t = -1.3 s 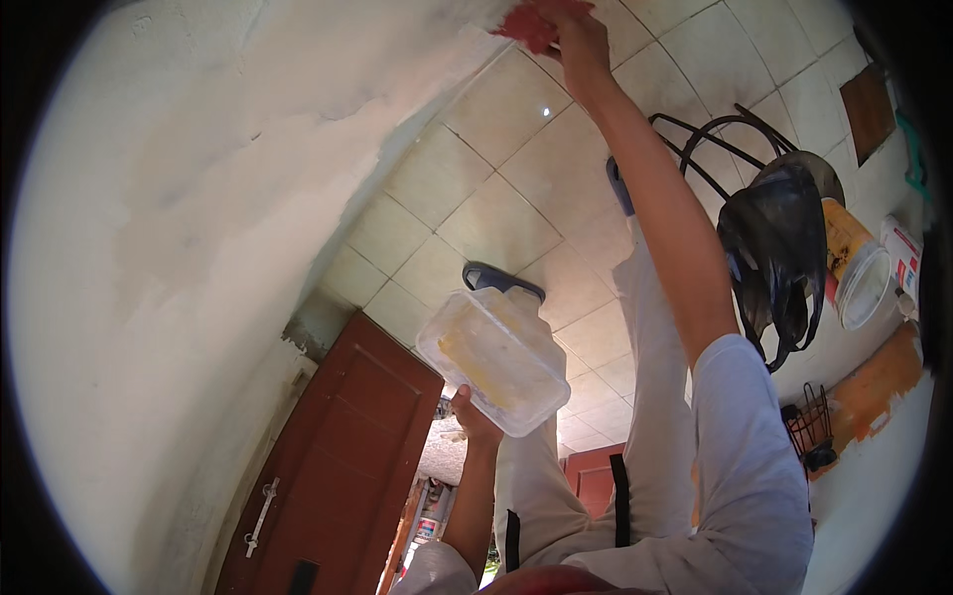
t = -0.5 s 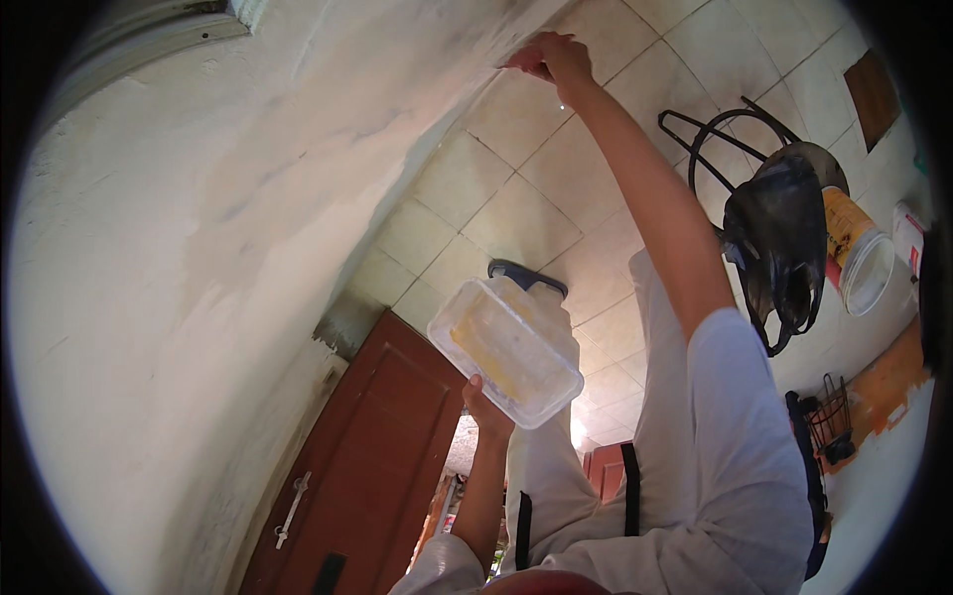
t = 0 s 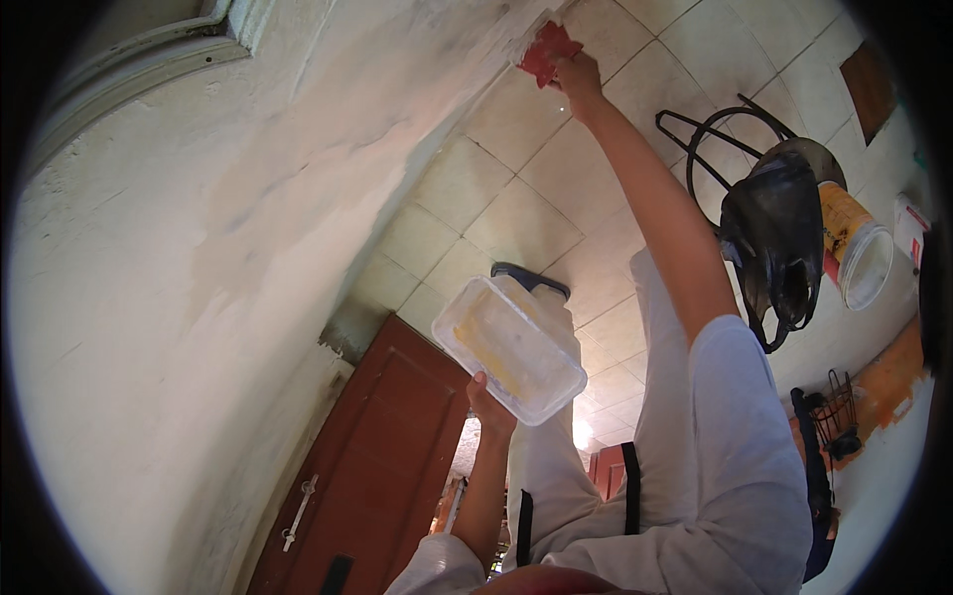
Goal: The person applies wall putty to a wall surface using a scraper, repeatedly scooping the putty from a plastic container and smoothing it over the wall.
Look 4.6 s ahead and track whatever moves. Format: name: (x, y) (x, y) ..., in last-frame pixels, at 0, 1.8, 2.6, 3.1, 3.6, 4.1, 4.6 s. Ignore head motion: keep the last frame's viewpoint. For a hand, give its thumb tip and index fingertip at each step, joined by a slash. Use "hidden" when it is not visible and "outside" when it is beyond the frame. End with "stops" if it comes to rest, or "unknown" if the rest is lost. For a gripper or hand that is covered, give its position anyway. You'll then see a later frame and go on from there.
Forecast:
red putty scraper: (546, 49) (529, 58) (521, 66) (542, 42) (489, 63) (532, 9) (507, 53)
left hand: (476, 375)/(491, 345) (477, 383)/(492, 351) (478, 393)/(490, 359) (477, 392)/(489, 358) (479, 392)/(490, 359) (478, 395)/(489, 363) (481, 386)/(489, 351)
right hand: (545, 50)/(544, 50) (530, 60)/(528, 57) (531, 49)/(524, 50) (544, 40)/(537, 39) (495, 66)/(495, 61) outside (515, 53)/(512, 49)

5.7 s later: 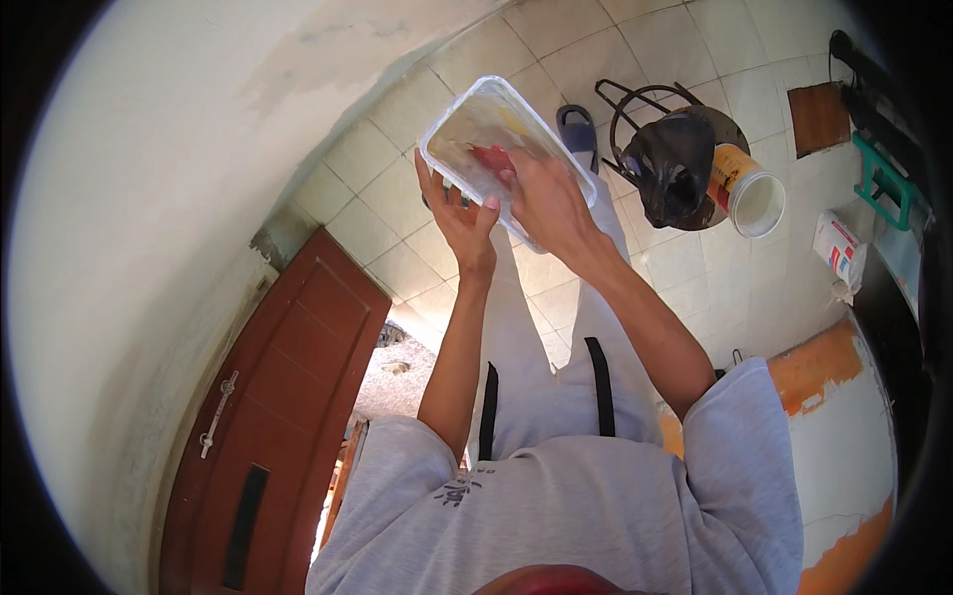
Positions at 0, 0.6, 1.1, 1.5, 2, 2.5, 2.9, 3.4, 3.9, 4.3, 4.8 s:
red putty scraper: (491, 159) (489, 165) (562, 146) (562, 149) (554, 134) (527, 91) (527, 5) outside outside outside outside
clear plastic putty container: (494, 146) (490, 155) (490, 153) (499, 152) (478, 157) (458, 163) (460, 179) (468, 185) (456, 184) (453, 188) (447, 185)
left hand: (498, 198)/(420, 153) (487, 195)/(427, 148) (478, 181)/(437, 137) (491, 181)/(449, 133) (455, 175)/(440, 144) (429, 179)/(423, 154) (434, 193)/(421, 169) (441, 195)/(440, 179) (429, 195)/(429, 177) (422, 196)/(428, 179) (416, 195)/(424, 178)
right hand: (510, 173)/(509, 163) (502, 178)/(506, 157) (577, 157)/(591, 137) (583, 162)/(598, 159) (588, 142)/(585, 124) (552, 101)/(548, 83) outside outside outside outside outside

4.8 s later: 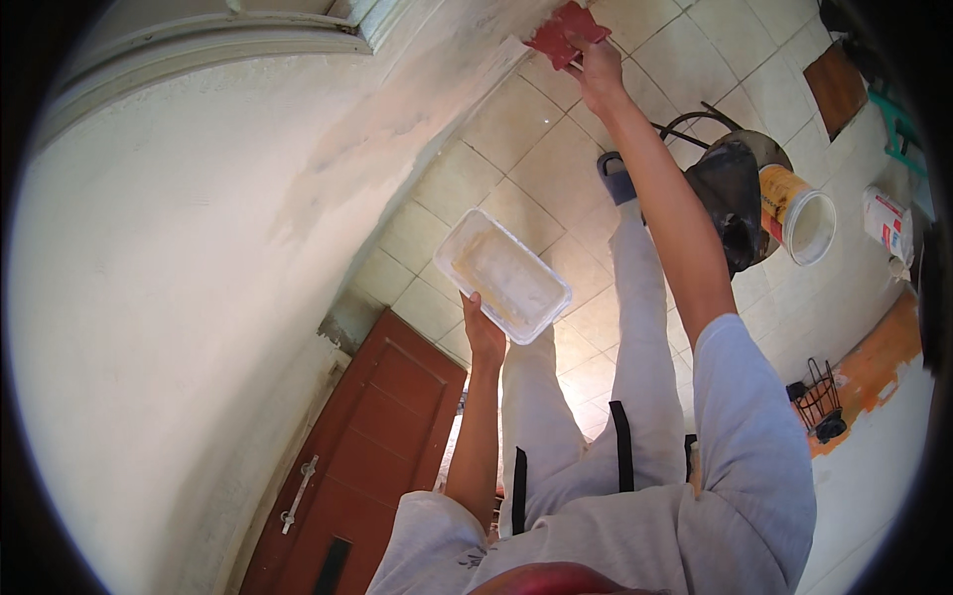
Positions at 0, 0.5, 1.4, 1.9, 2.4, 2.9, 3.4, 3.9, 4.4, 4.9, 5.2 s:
red putty scraper: (564, 33) (504, 66) (497, 64) (545, 70) (494, 82) (534, 83) (466, 97) (519, 67) (463, 105) (498, 74) (467, 100)
clear plastic putty container: (503, 277) (499, 286) (503, 286) (495, 283) (496, 291) (499, 283) (500, 288) (497, 288) (494, 290) (499, 292) (487, 298)
left hand: (473, 293)/(480, 270) (471, 303)/(476, 283) (475, 300)/(481, 281) (465, 301)/(475, 280) (467, 307)/(475, 285) (470, 302)/(479, 280) (471, 304)/(480, 283) (467, 305)/(478, 284) (464, 307)/(477, 286) (470, 309)/(481, 288) (462, 312)/(474, 293)
right hand: (565, 36)/(564, 30) (500, 64)/(500, 61) (497, 56)/(492, 53) (542, 70)/(543, 63) (495, 84)/(499, 74) (525, 82)/(525, 75) (472, 106)/(467, 101) (514, 74)/(517, 68) (465, 121)/(464, 112) (491, 83)/(491, 78) (458, 110)/(457, 108)

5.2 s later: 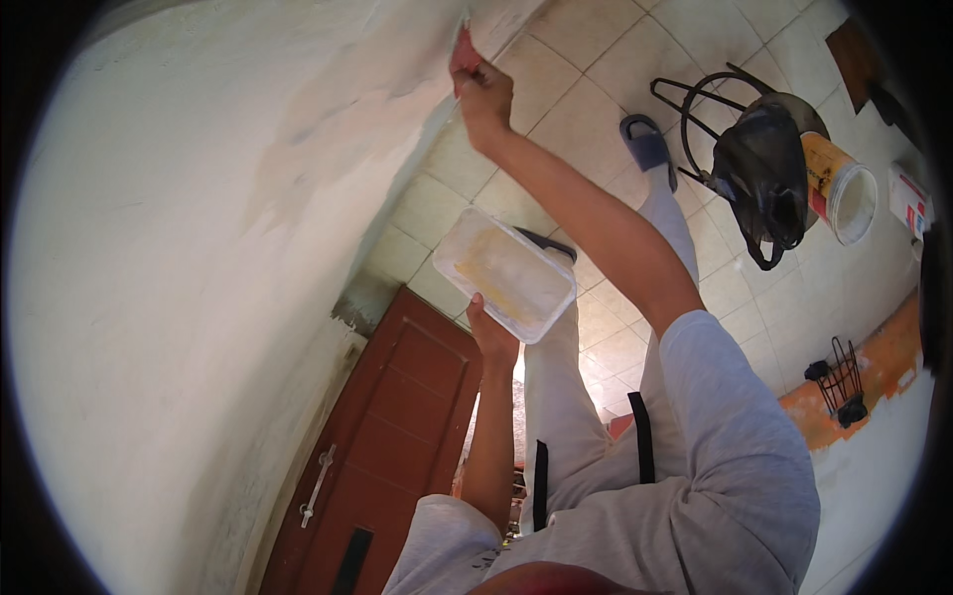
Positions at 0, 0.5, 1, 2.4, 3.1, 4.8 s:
red putty scraper: (463, 57) (559, 40) (487, 32) (544, 17) (496, 108) outside
clear plastic putty container: (503, 275) (514, 264) (511, 271) (509, 269) (497, 279) (603, 286)
left hand: (476, 294)/(488, 270) (479, 285)/(490, 262) (485, 288)/(495, 267) (482, 285)/(493, 261) (467, 300)/(476, 271) (579, 317)/(537, 293)
right hand: (454, 68)/(452, 66) (541, 51)/(539, 42) (486, 39)/(479, 34) (549, 20)/(547, 14) (506, 118)/(506, 107) outside

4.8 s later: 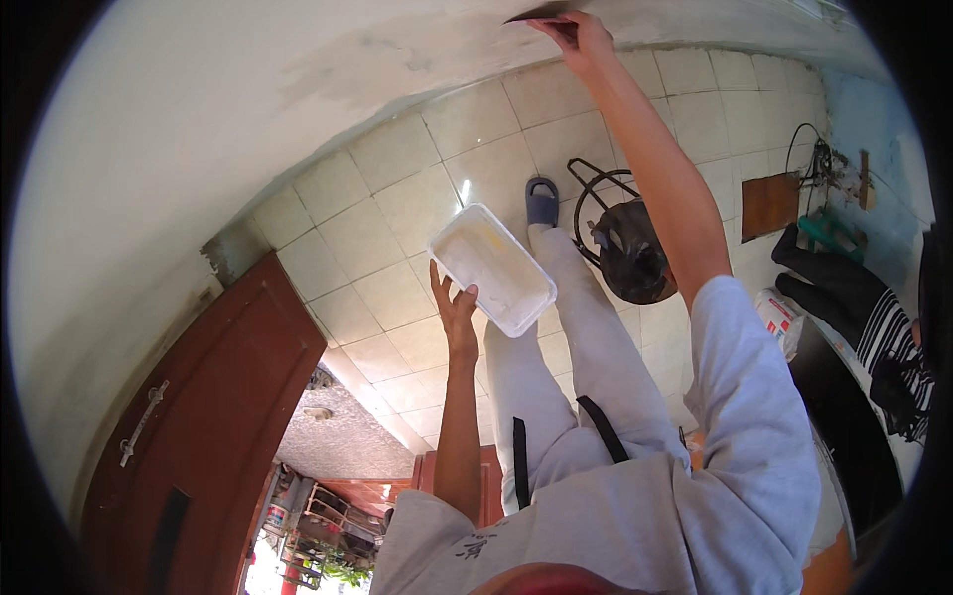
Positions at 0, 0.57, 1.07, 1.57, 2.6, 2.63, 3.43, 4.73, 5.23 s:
red putty scraper: (542, 19) (538, 40) (554, 41) (570, 30) (572, 30) (573, 30) (574, 36) outside (888, 389)
clear plastic putty container: (493, 271) (495, 272) (469, 282) (478, 281) (475, 281) (475, 281) (469, 279) (521, 275) (526, 381)
left hand: (470, 285)/(432, 265) (475, 287)/(438, 264) (452, 294)/(421, 272) (457, 295)/(426, 271) (453, 294)/(424, 271) (453, 293)/(424, 271) (448, 292)/(420, 268) (486, 315)/(417, 257) (497, 444)/(349, 345)
right hand: (563, 13)/(556, 13) (543, 42)/(536, 42) (578, 44)/(571, 39) (584, 28)/(577, 23) (597, 26)/(584, 20) (597, 27)/(584, 21) (595, 35)/(587, 26) (643, 22)/(630, 19) (888, 412)/(894, 388)

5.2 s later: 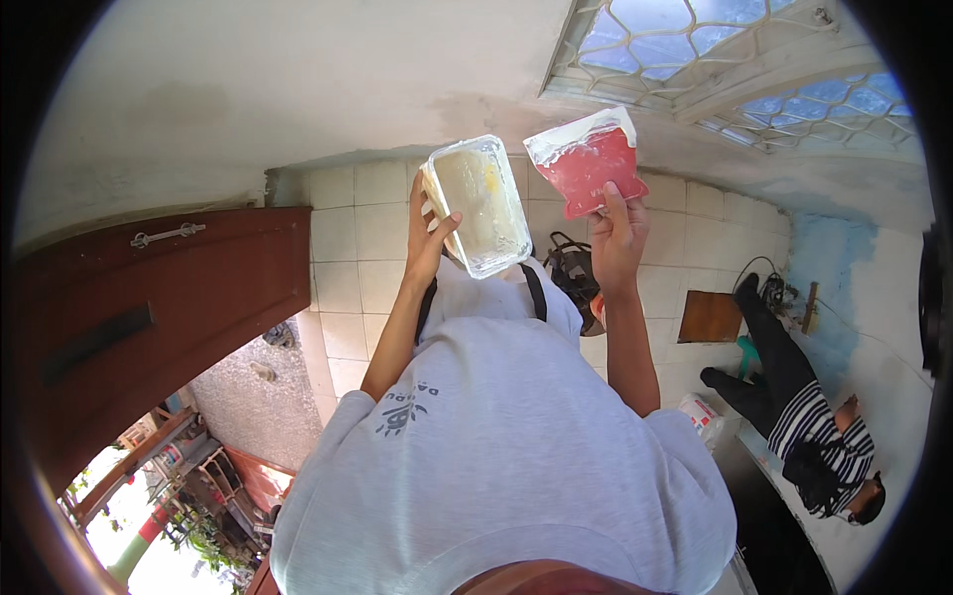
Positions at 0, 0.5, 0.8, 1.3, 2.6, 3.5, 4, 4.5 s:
red putty scraper: (587, 164) (506, 168) (460, 196) (453, 219) (549, 142) (563, 148) (539, 144) (539, 157)
clear plastic putty container: (478, 207) (463, 210) (446, 217) (448, 214) (431, 260) (421, 248) (424, 243) (431, 240)
left hand: (460, 217)/(420, 177) (452, 221)/(413, 159) (438, 226)/(401, 160) (430, 221)/(403, 165) (416, 252)/(418, 254) (407, 239)/(411, 243) (410, 234)/(414, 237) (416, 231)/(420, 235)
right hand: (611, 187)/(607, 177) (514, 203)/(515, 182) (477, 231)/(460, 197) (475, 249)/(465, 222) (544, 146)/(550, 140) (571, 154)/(568, 151) (535, 147)/(539, 145) (545, 154)/(542, 150)

